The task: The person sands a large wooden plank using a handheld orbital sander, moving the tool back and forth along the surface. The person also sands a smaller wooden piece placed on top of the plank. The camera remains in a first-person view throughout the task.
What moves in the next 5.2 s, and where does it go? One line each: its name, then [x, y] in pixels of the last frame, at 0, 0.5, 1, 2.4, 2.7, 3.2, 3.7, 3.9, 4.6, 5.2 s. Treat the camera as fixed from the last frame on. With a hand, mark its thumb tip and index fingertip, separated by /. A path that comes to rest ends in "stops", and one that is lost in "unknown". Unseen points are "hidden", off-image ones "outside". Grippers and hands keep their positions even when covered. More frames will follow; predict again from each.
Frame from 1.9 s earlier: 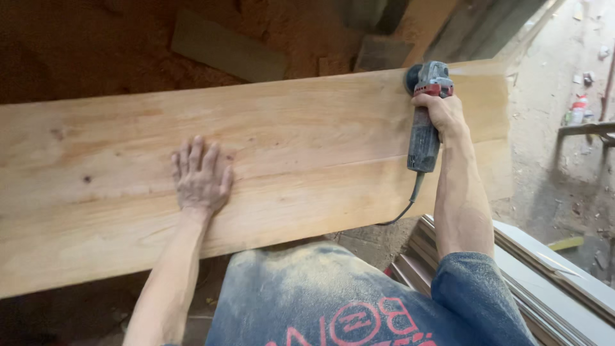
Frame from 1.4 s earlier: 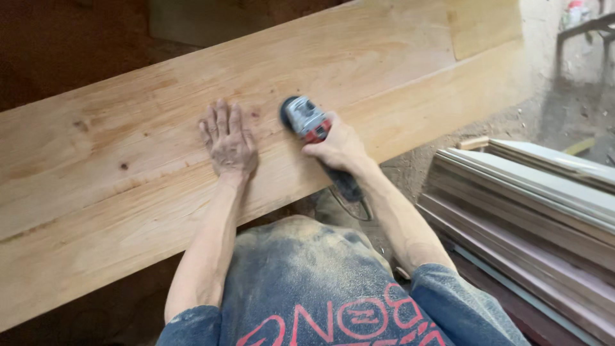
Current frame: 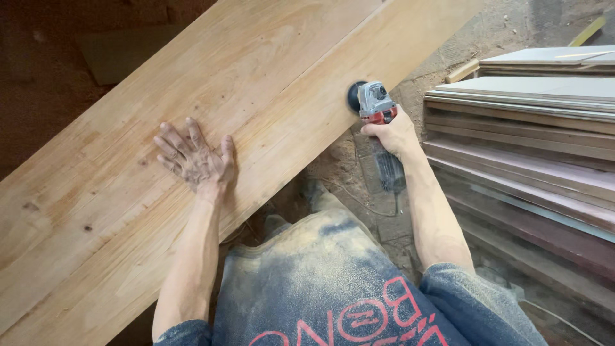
gray and red corded sander: [381, 123] [329, 185] [406, 126] [331, 164] [404, 109] [397, 118] [236, 243] [200, 270] [185, 262] [216, 218]
left hand: [229, 141]/[187, 118] [228, 139]/[187, 115] [230, 141]/[188, 118] [233, 140]/[196, 119] [250, 132]/[208, 109] [261, 135]/[224, 112] [133, 217]/[97, 196] [106, 232]/[67, 214] [105, 231]/[66, 214] [106, 224]/[75, 203]
right hand: [361, 132]/[376, 113] [321, 200]/[331, 165] [389, 131]/[404, 114] [324, 178]/[334, 145] [389, 119]/[404, 99] [384, 127]/[399, 107] [222, 264]/[241, 215] [190, 291]/[205, 235] [175, 285]/[192, 234] [197, 235]/[221, 196]

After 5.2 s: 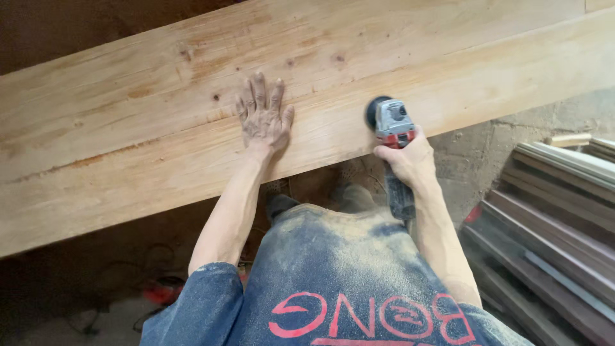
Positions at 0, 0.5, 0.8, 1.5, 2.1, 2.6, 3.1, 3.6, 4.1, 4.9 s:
gray and red corded sander: [396, 145] [346, 159] [413, 157] [396, 182] [397, 155] [430, 144] [361, 184] [494, 153] [331, 158] [395, 132]
left hand: [291, 108]/[279, 78] [300, 95]/[295, 69] [309, 102]/[296, 70] [306, 102]/[292, 70] [306, 101]/[294, 70] [304, 97]/[298, 70] [309, 95]/[298, 68] [309, 95]/[297, 66] [272, 93]/[268, 75] [269, 104]/[262, 88]
right hand: [378, 151]/[405, 130] [337, 168]/[359, 135] [396, 161]/[420, 144] [383, 192]/[402, 165] [382, 165]/[406, 142] [409, 148]/[438, 126] [353, 197]/[368, 163] [475, 150]/[488, 140] [323, 174]/[341, 142] [376, 142]/[398, 116]

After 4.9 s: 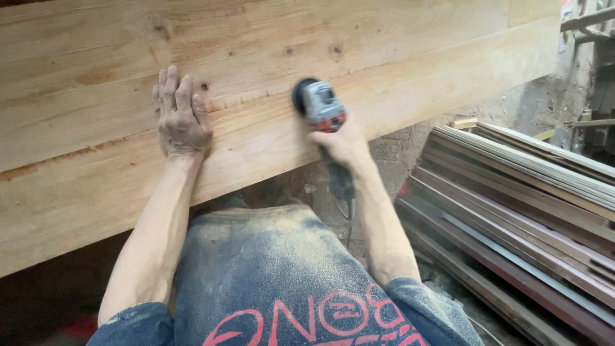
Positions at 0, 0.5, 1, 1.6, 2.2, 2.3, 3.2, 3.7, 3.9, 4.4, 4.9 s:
gray and red corded sander: [330, 130] [339, 121] [438, 98] [263, 116] [370, 84] [338, 80] [375, 54] [296, 49] [370, 44] [299, 46] [253, 33]
left hand: [197, 96]/[187, 77] [210, 100]/[196, 80] [212, 103]/[197, 83] [208, 98]/[192, 74] [216, 102]/[189, 74] [217, 101]/[188, 73] [215, 106]/[190, 80] [211, 91]/[187, 69] [207, 102]/[180, 77] [218, 103]/[190, 76] [235, 115]/[208, 80]
right hand: [313, 139]/[332, 114] [321, 130]/[344, 101] [427, 94]/[429, 89] [249, 126]/[271, 96] [351, 83]/[359, 72] [320, 85]/[334, 67] [357, 55]/[366, 51] [280, 55]/[298, 34] [351, 43]/[362, 35] [278, 51]/[292, 35] [233, 47]/[250, 26]

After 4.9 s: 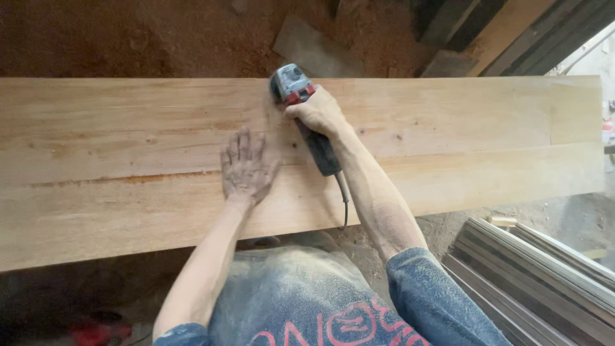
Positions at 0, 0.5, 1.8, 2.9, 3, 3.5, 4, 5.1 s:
gray and red corded sander: [305, 108] [393, 105] [282, 106] [321, 101] [295, 102] [211, 106] [291, 97] [236, 103]
left hand: [277, 166]/[261, 137] [255, 175]/[237, 148] [236, 169]/[217, 142] [223, 161]/[206, 135] [236, 162]/[219, 134] [212, 156]/[187, 131] [211, 158]/[186, 133] [208, 160]/[184, 133]
right hand: [289, 116]/[302, 102] [379, 105]/[385, 100] [266, 110]/[284, 92] [303, 99]/[315, 93] [277, 102]/[292, 94] [190, 110]/[219, 93] [275, 99]/[288, 86] [219, 108]/[242, 90]

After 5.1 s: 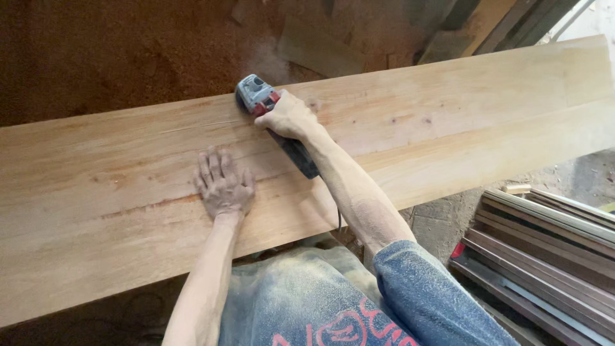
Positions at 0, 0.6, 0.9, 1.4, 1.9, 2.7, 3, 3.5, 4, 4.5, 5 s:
gray and red corded sander: [274, 116] [407, 103] [378, 106] [244, 120] [285, 131] [310, 129] [247, 137] [346, 140] [296, 147] [287, 157] [359, 146]
left hand: [248, 174]/[224, 151] [204, 188]/[179, 165] [204, 184]/[178, 160] [228, 170]/[203, 152] [243, 167]/[224, 148] [239, 164]/[217, 143] [230, 159]/[209, 142] [238, 163]/[219, 144] [227, 161]/[213, 143] [232, 159]/[211, 141] [233, 162]/[210, 140]
right hand: [259, 124]/[277, 103] [391, 102]/[398, 98] [363, 107]/[369, 101] [226, 126]/[242, 110] [269, 136]/[282, 120] [293, 133]/[302, 122] [233, 145]/[254, 124] [331, 141]/[339, 135] [279, 152]/[296, 136] [273, 166]/[292, 143] [344, 145]/[353, 140]

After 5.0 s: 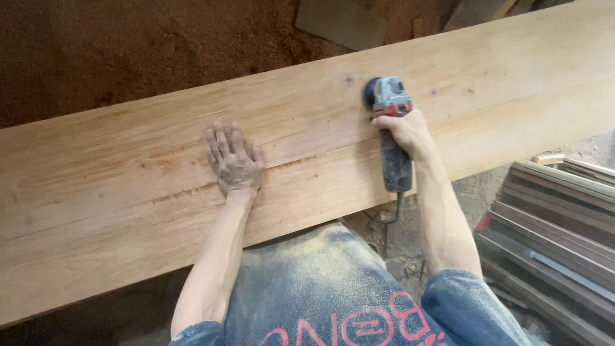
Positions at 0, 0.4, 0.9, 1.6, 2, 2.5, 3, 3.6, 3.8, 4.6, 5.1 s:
gray and red corded sander: [392, 123] [365, 129] [283, 147] [379, 106] [347, 94] [290, 95] [425, 78] [349, 136] [334, 166] [397, 156] [337, 168]
left hand: [256, 144]/[233, 122] [254, 144]/[232, 123] [249, 146]/[231, 126] [265, 152]/[233, 123] [267, 150]/[233, 120] [262, 150]/[233, 120] [241, 161]/[211, 129] [262, 139]/[243, 114] [266, 137]/[247, 112] [270, 141]/[243, 112] [261, 136]/[247, 116]
right hand: [376, 123]/[385, 116] [346, 123]/[365, 115] [264, 153]/[286, 127] [363, 106]/[371, 94] [331, 97]/[342, 80] [273, 103]/[291, 78] [409, 77]/[415, 67] [331, 141]/[352, 118] [321, 174]/[340, 151] [381, 156]/[389, 145] [321, 175]/[339, 155]

